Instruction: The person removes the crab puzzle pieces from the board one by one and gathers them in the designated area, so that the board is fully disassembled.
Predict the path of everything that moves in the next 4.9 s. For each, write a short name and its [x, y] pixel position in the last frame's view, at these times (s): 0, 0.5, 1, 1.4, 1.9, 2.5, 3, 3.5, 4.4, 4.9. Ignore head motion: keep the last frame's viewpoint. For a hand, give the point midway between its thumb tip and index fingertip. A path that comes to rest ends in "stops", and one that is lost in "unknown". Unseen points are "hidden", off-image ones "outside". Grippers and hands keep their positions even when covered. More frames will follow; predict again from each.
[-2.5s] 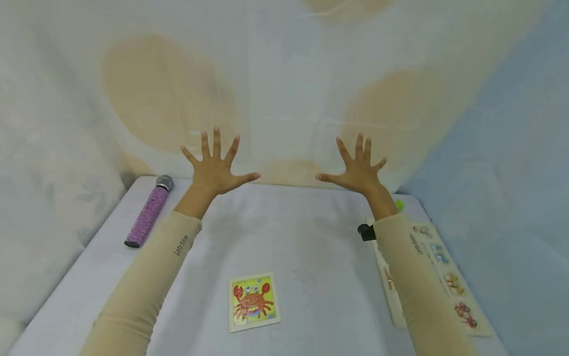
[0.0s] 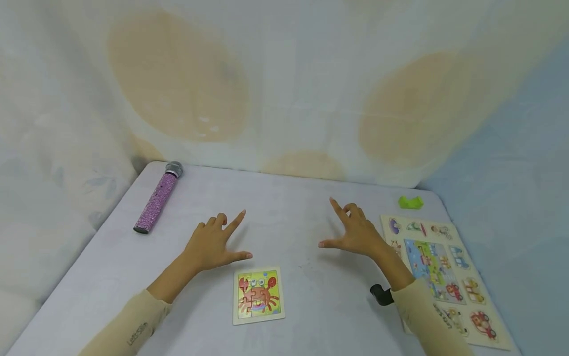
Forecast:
wooden crab puzzle board: [259, 296] [259, 296] [259, 296] [259, 294] [262, 284] [267, 275] stops
left hand: [250, 233] [247, 261] [245, 286] [242, 294] [248, 280] [252, 271] [252, 271] [252, 271] [250, 285] [253, 292]
right hand: [327, 221] [323, 233] [320, 243] [320, 248] [307, 255] [276, 262] [256, 269] [252, 267] [258, 260] [255, 259]

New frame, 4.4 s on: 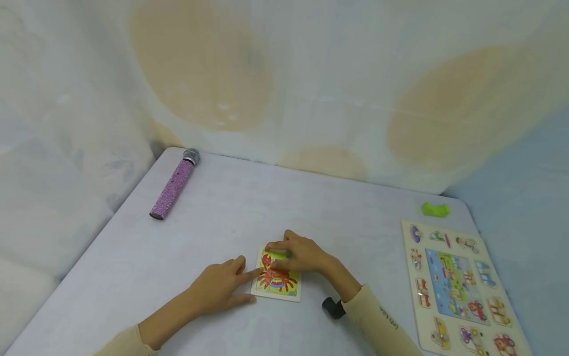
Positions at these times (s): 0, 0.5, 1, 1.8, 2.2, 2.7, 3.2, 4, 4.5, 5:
left hand: [261, 282] [263, 289] [265, 290] [267, 258] stops
right hand: [270, 257] [267, 256] [274, 247] [281, 263] stops

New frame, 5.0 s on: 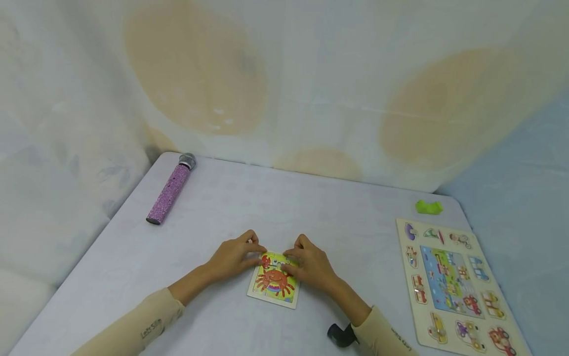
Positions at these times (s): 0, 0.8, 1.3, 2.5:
left hand: [267, 258] [265, 259] [261, 269] [261, 273]
right hand: [283, 262] [282, 262] [277, 262] [270, 263]

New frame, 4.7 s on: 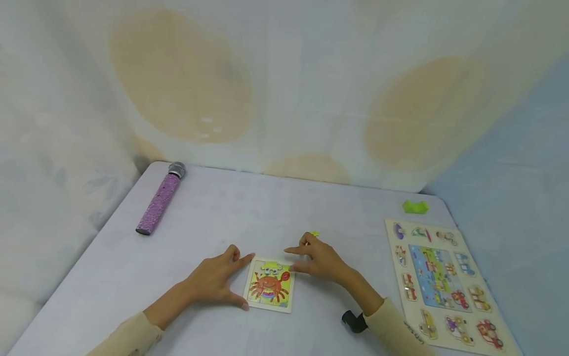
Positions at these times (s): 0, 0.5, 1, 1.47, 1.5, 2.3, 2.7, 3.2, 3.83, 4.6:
crab eyes puzzle piece: [271, 269] [271, 269] [271, 269] [271, 269] [271, 269] [272, 269] [284, 262] [318, 243] [332, 239] hidden
right hand: [289, 260] [278, 270] [274, 271] [275, 268] [275, 268] [275, 269] [290, 263] [323, 246] [337, 240] [315, 253]

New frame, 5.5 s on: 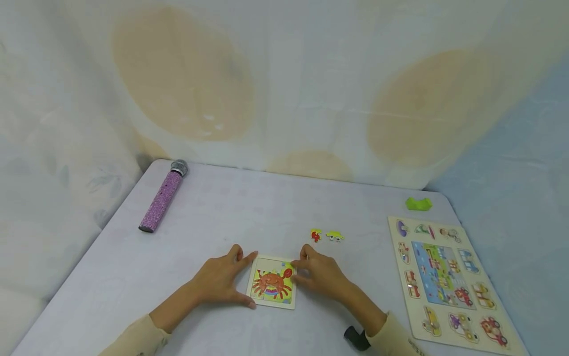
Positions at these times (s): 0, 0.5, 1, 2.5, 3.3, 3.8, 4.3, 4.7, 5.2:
left hand: [258, 278] [259, 279] [259, 278] [261, 276] [261, 277] [277, 296] [282, 299] [277, 288] [261, 276]

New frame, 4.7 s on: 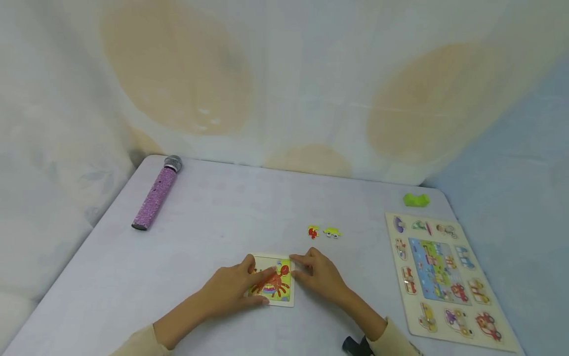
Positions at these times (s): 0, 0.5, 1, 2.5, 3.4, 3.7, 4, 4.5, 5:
red crab claw puzzle piece: [284, 269] [284, 268] [282, 268] [353, 236] stops
left hand: [274, 286] [258, 274] [258, 275] [256, 275] [261, 310] stops
right hand: [292, 265] [289, 267] [287, 267] [356, 236] [265, 268] [259, 271] [259, 273] [260, 274] [262, 270]

